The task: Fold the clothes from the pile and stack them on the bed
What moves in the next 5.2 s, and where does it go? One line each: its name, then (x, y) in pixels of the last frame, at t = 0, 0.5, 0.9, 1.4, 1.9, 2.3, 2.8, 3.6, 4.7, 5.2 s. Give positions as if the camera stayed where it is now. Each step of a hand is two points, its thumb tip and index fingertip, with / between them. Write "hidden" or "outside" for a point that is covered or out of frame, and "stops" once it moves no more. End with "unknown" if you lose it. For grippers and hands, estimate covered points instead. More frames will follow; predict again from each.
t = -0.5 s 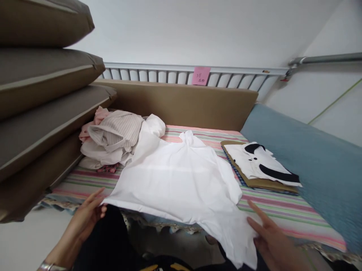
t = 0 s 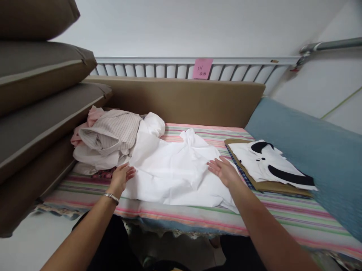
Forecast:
white shirt: (175, 173) (175, 171) (174, 172) (185, 178) (183, 181) (183, 181) (183, 181) (186, 181) (179, 181) (174, 166)
left hand: (130, 166)/(128, 164) (114, 193)/(111, 193) (117, 189)/(114, 192) (115, 196)/(113, 201) (151, 201)/(154, 189) (134, 190)/(133, 178) (182, 178)/(180, 169) (190, 174)/(192, 168) (145, 188)/(144, 177) (143, 148)/(140, 138)
right hand: (214, 160)/(215, 157) (256, 212)/(257, 207) (235, 199)/(238, 201) unknown

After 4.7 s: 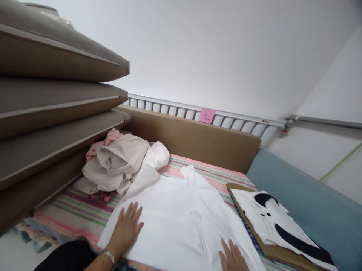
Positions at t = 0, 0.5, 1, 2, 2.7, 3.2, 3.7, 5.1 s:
white shirt: (178, 222) (176, 202) (169, 197) (171, 224) (172, 226) (168, 211) (175, 222) (178, 223)
left hand: (141, 222)/(142, 209) (148, 175)/(147, 164) (149, 164)/(147, 165) (128, 190)/(129, 190) (127, 202)/(129, 203) (131, 197)/(129, 201) (135, 186)/(131, 191) (141, 194)/(143, 188)
right hand: (220, 255)/(220, 244) (210, 194)/(209, 190) unknown

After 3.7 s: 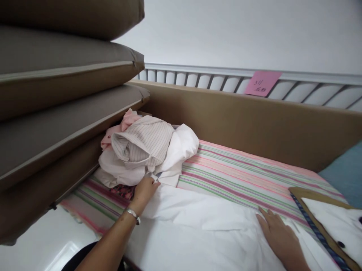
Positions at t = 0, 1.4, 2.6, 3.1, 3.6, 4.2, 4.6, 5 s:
white shirt: (215, 237) (221, 241) (239, 264) outside outside outside outside (246, 251)
left hand: (159, 181)/(154, 188) (167, 192)/(168, 183) (157, 191)/(155, 191) outside (216, 269)/(213, 242) (236, 245)/(229, 243) (245, 238)/(239, 234) (204, 225)/(197, 217)
right hand: (259, 217)/(260, 208) (238, 241)/(235, 224) (240, 269)/(236, 245) outside/(319, 251) outside/(321, 251) outside/(340, 269) outside (283, 224)/(275, 214)

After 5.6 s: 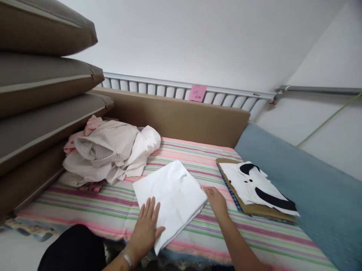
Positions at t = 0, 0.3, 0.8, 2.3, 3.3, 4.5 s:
white shirt: (170, 199) (170, 200) (170, 200) (172, 200) (169, 203) (172, 191)
left hand: (161, 222)/(161, 202) (162, 221)/(161, 201) (162, 214)/(161, 195) (163, 215)/(161, 195) (163, 215)/(162, 195) (148, 167)/(146, 165)
right hand: (205, 187)/(204, 190) (203, 192)/(203, 193) (204, 186)/(200, 184) (189, 180)/(187, 182) (175, 178)/(176, 170) (187, 169)/(186, 167)

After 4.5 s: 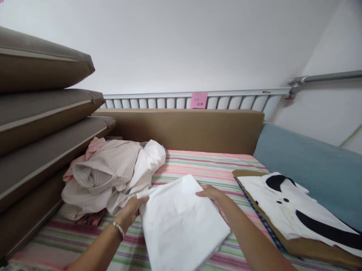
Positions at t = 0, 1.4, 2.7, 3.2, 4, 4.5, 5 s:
white shirt: (181, 222) (192, 233) (189, 232) (191, 234) (191, 234) (192, 233) (188, 230)
left hand: (150, 192)/(149, 188) (170, 238)/(170, 219) (171, 241)/(170, 219) (179, 237)/(177, 216) (179, 239)/(179, 217) (180, 239)/(178, 217) (183, 252)/(184, 230)
right hand: (196, 190)/(196, 187) (228, 247)/(225, 230) outside (234, 224)/(230, 214) (228, 208)/(216, 199) (215, 209)/(212, 200) outside

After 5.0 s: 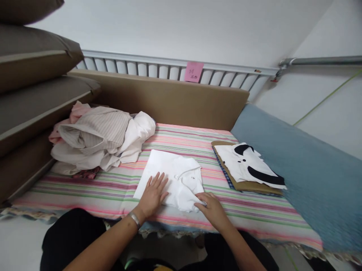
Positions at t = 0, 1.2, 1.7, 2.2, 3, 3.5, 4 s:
white shirt: (171, 179) (171, 182) (174, 164) (218, 159) (250, 165) (247, 165) (253, 163)
left hand: (166, 191)/(168, 179) (147, 169)/(144, 167) unknown
right hand: (195, 202)/(196, 202) (203, 187)/(200, 191) (195, 187)/(192, 182) (256, 174)/(250, 165) (266, 175)/(265, 176) (252, 176)/(251, 178) (289, 187)/(282, 191)

